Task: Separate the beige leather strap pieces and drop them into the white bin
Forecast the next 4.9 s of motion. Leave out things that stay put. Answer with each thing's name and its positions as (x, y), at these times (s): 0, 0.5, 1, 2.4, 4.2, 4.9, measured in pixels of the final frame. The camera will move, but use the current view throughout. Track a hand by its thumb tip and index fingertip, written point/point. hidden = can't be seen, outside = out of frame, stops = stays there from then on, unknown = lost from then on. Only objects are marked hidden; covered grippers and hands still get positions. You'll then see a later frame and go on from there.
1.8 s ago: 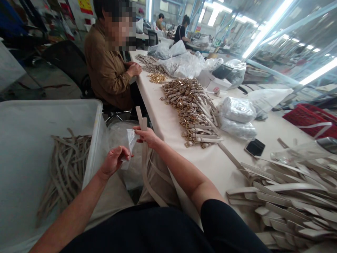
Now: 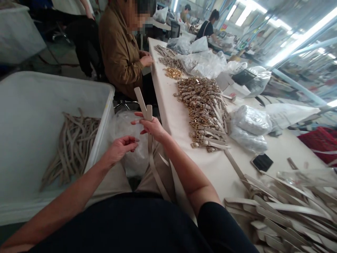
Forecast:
beige leather strap: (150, 141) (148, 144) (143, 143) (121, 158) (128, 147) (112, 143)
beige leather strap: (153, 165) (153, 170) (150, 169) (142, 177) (140, 161) (137, 168)
clear plastic sleeve: (136, 134) (133, 140) (97, 135) hidden (89, 140) (92, 142)
left hand: (140, 143)/(138, 140) (135, 152)/(136, 150) (80, 127)/(80, 132) unknown
right hand: (138, 121)/(133, 114) (135, 126)/(130, 119) (131, 124)/(129, 127) (104, 153)/(107, 166) (116, 145)/(117, 152) (121, 132)/(118, 139)

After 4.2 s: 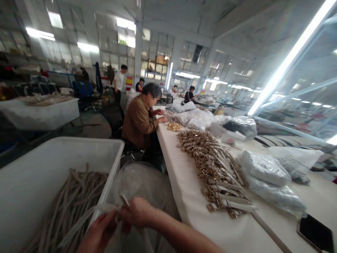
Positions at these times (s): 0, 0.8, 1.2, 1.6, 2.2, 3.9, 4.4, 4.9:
beige leather strap: (134, 218) (117, 214) (114, 252) outside outside (133, 216) (79, 195) (38, 178)
beige leather strap: (147, 242) outside outside outside outside (170, 232) (158, 232) (152, 236)
clear plastic sleeve: (95, 212) (97, 215) (98, 240) outside outside (133, 216) (79, 196) (38, 181)
left hand: (116, 215)/(113, 212) (109, 215)/(106, 215) outside (69, 229)/(74, 227) (110, 212)/(120, 202) unknown
right hand: (121, 217)/(120, 228) (128, 197)/(123, 207) (108, 240)/(101, 241) outside (112, 218)/(121, 222) (143, 177)/(148, 183) (147, 174)/(141, 176) (177, 183)/(168, 185)

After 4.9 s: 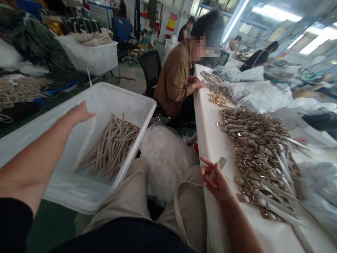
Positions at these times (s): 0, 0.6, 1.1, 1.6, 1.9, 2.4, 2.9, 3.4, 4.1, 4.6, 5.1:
beige leather strap: (176, 193) (180, 200) (198, 184) (198, 181) (194, 185) (182, 203) (184, 208) (194, 205) (190, 209) (177, 212) (172, 209)
clear plastic sleeve: hidden hidden hidden hidden (177, 153) (187, 153) (181, 157) (187, 173) (183, 164) (152, 157) (129, 142)
left hand: (88, 104)/(87, 105) (166, 145)/(161, 147) unknown
right hand: (214, 164)/(200, 161) (217, 161)/(201, 159) (215, 161)/(197, 159) (215, 160)/(195, 158) (214, 159)/(196, 159) (202, 161)/(191, 159) (182, 163)/(182, 164) (208, 164)/(200, 168) (193, 168)/(189, 175) (172, 177)/(169, 183) (174, 163)/(168, 166)

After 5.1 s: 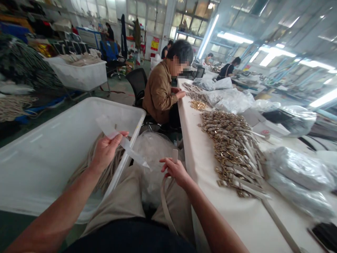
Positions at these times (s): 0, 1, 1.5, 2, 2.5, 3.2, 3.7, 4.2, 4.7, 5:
beige leather strap: (163, 198) (165, 199) (165, 205) (166, 211) (166, 215) (136, 166) (123, 164) (123, 165) (129, 165) (131, 163)
clear plastic sleeve: (122, 141) (163, 167) (158, 169) (143, 166) (128, 163) (113, 161) (103, 163) (104, 168) (122, 166) (125, 164)
left hand: (122, 135)/(127, 134) (164, 179)/(163, 174) unknown
right hand: (163, 158)/(158, 163) (166, 155)/(163, 158) (163, 159)/(161, 162) (148, 172)/(146, 188) (135, 178)/(138, 194) (142, 172)/(137, 165) (138, 168)/(132, 158) (139, 167)/(135, 158) (140, 168)/(138, 160) (144, 168)/(139, 159)

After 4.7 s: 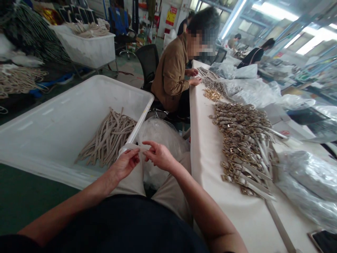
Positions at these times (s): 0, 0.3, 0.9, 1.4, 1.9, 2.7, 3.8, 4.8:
beige leather strap: (134, 148) (137, 146) (141, 148) (143, 155) (128, 185) (165, 156) (118, 123) hidden
clear plastic sleeve: (127, 148) (131, 146) (136, 145) (137, 152) (129, 186) (165, 156) (118, 123) hidden
left hand: (138, 150)/(134, 149) (141, 148)/(137, 148) (140, 147)/(136, 148) (141, 149)/(141, 150) (123, 127)/(124, 125) (170, 146)/(167, 150) (118, 119)/(117, 120) (160, 170)/(155, 167)
right hand: (146, 152)/(143, 144) (149, 153)/(145, 144) (155, 153)/(147, 151) (151, 157)/(148, 158) (153, 168)/(145, 169) (173, 136)/(166, 136) (174, 103)/(180, 94) (177, 133)/(175, 129)

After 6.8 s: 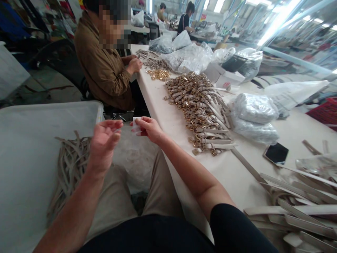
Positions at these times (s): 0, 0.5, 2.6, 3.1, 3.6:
beige leather strap: (250, 169) (250, 169) hidden hidden (191, 145)
clear plastic sleeve: (136, 126) (141, 137) hidden hidden (90, 137)
left hand: (121, 139)/(114, 131) (139, 150)/(139, 149) unknown
right hand: (134, 119)/(134, 123) (145, 116)/(145, 120) (238, 137)/(232, 134) unknown

